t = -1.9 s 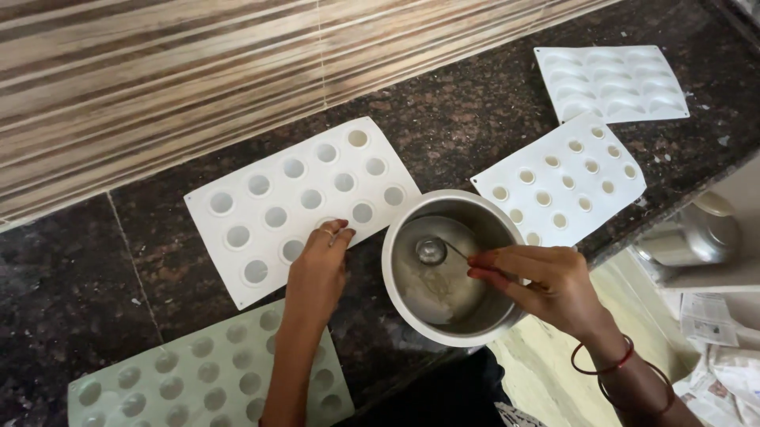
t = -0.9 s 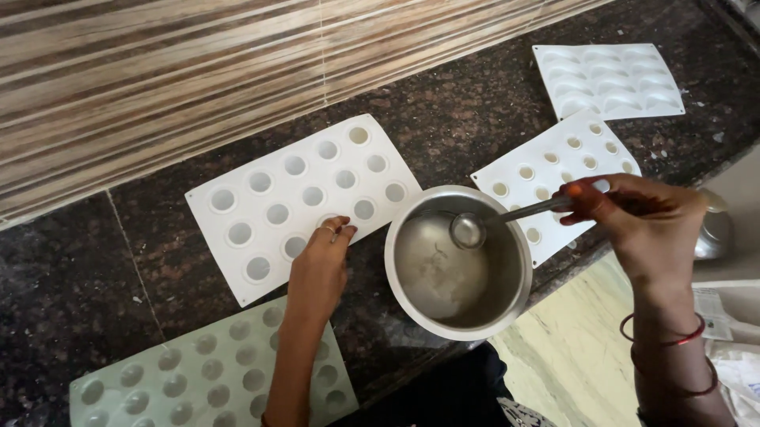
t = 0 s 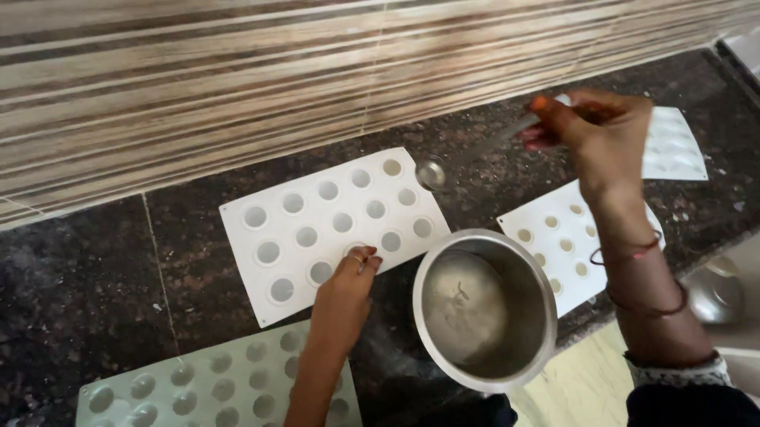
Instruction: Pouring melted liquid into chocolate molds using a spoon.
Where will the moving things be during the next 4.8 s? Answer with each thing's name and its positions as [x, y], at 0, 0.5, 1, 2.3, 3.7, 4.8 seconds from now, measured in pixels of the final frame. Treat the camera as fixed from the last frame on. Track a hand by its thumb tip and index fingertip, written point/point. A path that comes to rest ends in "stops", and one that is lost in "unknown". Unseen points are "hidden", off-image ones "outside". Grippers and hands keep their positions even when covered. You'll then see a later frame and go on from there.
small steel measuring spoon: [481, 147] [422, 130] [417, 133] [411, 155] [512, 229] [478, 286]
right hand: [540, 100]/[536, 106] [449, 103]/[450, 101] [436, 117]/[439, 115] [420, 157]/[421, 150] [583, 202]/[576, 195] [507, 303]/[503, 287]

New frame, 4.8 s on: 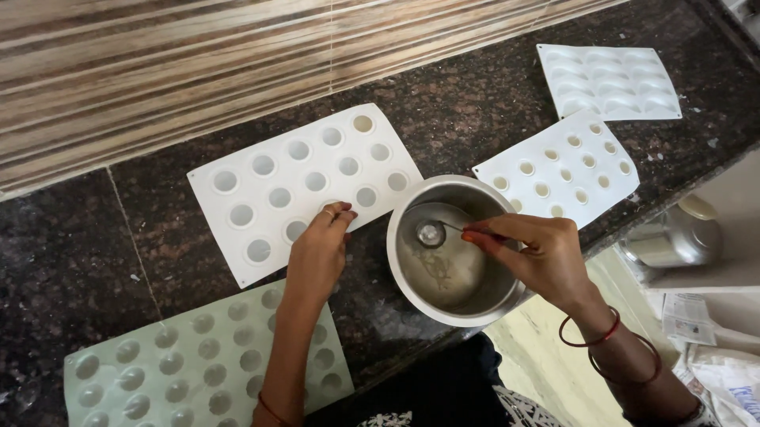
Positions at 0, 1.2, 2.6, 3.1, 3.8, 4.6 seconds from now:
small steel measuring spoon: [452, 228] [508, 177] [463, 88] [460, 89] [463, 90] [417, 98]
left hand: [338, 235]/[353, 213] [339, 239]/[352, 214] [363, 149]/[374, 145] [377, 147]/[382, 145] [375, 147]/[379, 148] [356, 163]/[361, 156]
right hand: [481, 241]/[476, 226] [570, 137]/[568, 137] [504, 40]/[499, 46] [501, 40]/[496, 45] [502, 44]/[498, 46] [441, 60]/[443, 63]

